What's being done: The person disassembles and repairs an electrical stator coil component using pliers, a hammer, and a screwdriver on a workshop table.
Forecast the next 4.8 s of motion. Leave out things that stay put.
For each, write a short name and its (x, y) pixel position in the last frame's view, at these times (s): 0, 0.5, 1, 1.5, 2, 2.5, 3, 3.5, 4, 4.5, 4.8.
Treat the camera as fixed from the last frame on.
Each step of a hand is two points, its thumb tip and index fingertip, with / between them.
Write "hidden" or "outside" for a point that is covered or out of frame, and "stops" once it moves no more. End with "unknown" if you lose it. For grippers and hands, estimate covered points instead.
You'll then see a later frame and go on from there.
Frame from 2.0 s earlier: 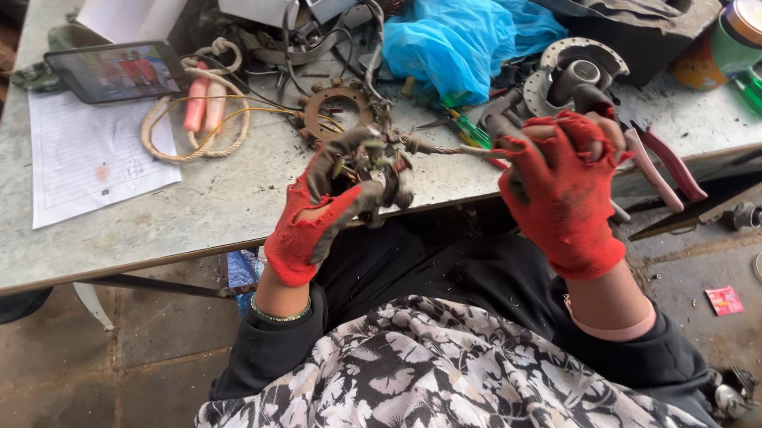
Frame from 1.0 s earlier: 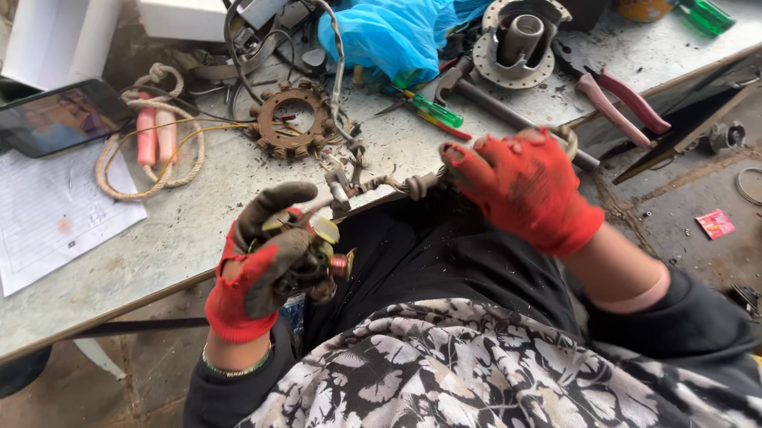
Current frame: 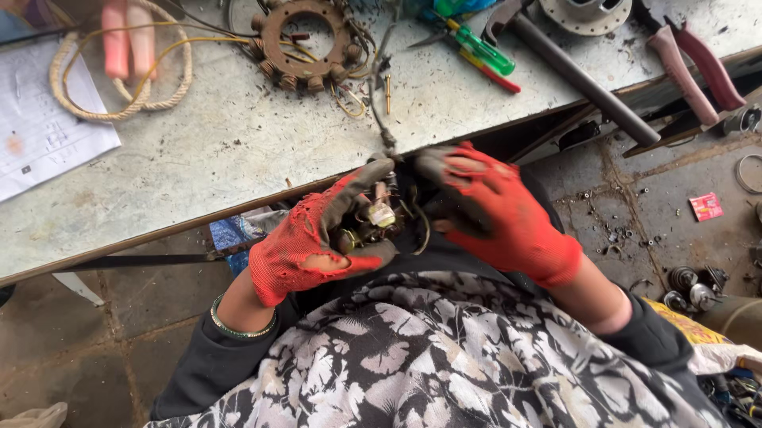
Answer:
small stator coil with attached cable: (371, 220) (373, 216) (360, 241) (398, 238) (401, 246) (388, 227) (403, 222) (431, 211) (427, 212) (433, 211) (431, 216)
left hand: (377, 265)/(384, 171) (353, 248)/(339, 146) (355, 250)/(349, 233) (364, 200)/(384, 212) (362, 200)/(388, 219) (389, 208)/(384, 164) (389, 216)/(402, 178) (402, 226)/(393, 208) (374, 244)/(374, 233) (377, 258)/(382, 238) (346, 250)/(353, 249)
right hand: (442, 231)/(438, 179) (412, 209)/(415, 177) (414, 231)/(408, 214) (414, 223)/(402, 193) (430, 235)/(427, 215) (430, 235)/(430, 216) (439, 223)/(443, 206) (462, 209)/(470, 197) (460, 212)/(458, 202) (463, 212)/(464, 200) (466, 218)/(461, 205)

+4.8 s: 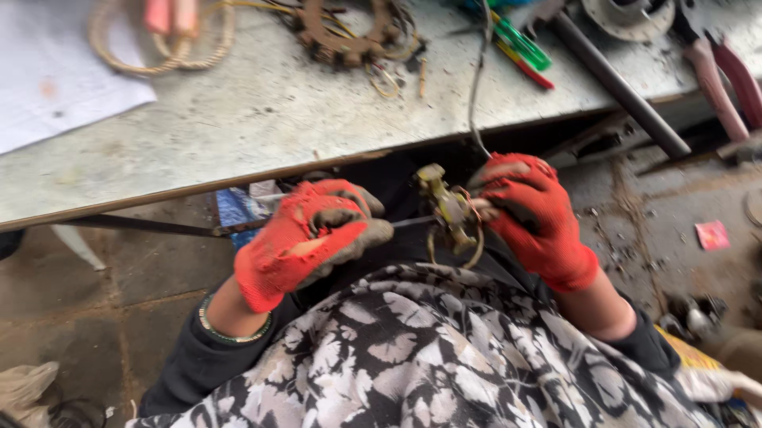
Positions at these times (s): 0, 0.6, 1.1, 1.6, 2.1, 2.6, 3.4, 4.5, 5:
small stator coil with attached cable: (449, 208) (436, 190) (451, 188) (451, 201) (456, 193) (410, 62) (382, 220) (402, 305) (431, 286)
left hand: (361, 233)/(367, 234) (340, 185)/(369, 223) (360, 233)/(379, 242) (337, 231)/(336, 218) (319, 213)/(323, 190) (333, 214)/(320, 152) (403, 278)/(368, 162) (411, 361)/(417, 272) (446, 316)/(441, 227)
right hand: (482, 215)/(479, 200) (474, 196)/(472, 179) (485, 190)/(485, 176) (486, 209)/(482, 191) (483, 201)/(486, 185) (456, 82)/(465, 48) (413, 216)/(410, 197) (456, 307)/(458, 283) (445, 276)/(439, 254)

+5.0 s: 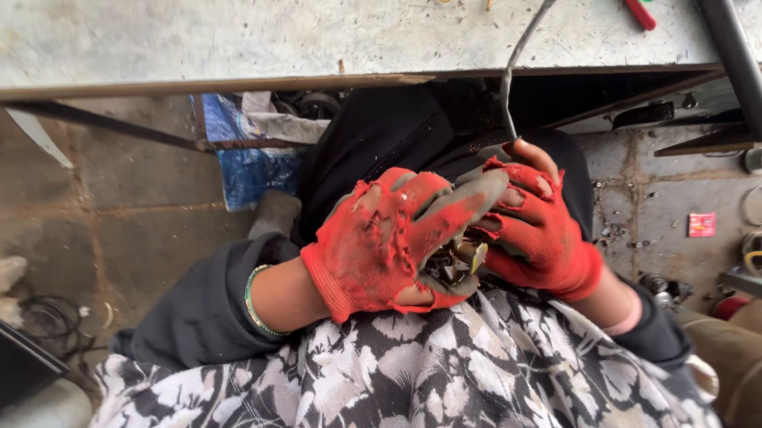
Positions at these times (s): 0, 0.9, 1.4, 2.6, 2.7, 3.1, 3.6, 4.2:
small stator coil with attached cable: (455, 256) (455, 233) (457, 228) (478, 237) (481, 238) (480, 239) (468, 247) (497, 255)
left hand: (468, 291)/(487, 189) (450, 262)/(475, 183) (449, 263)/(475, 186) (469, 225)/(496, 180) (474, 215)/(495, 179) (479, 226)/(505, 194) (469, 244)/(505, 206) (482, 326)/(513, 215)
right hand: (467, 246)/(467, 220) (478, 237)/(472, 220) (473, 238)/(472, 218) (487, 238)/(493, 226) (487, 239)/(493, 229) (489, 238)/(490, 228) (486, 246)/(485, 233) (521, 244)/(514, 226)

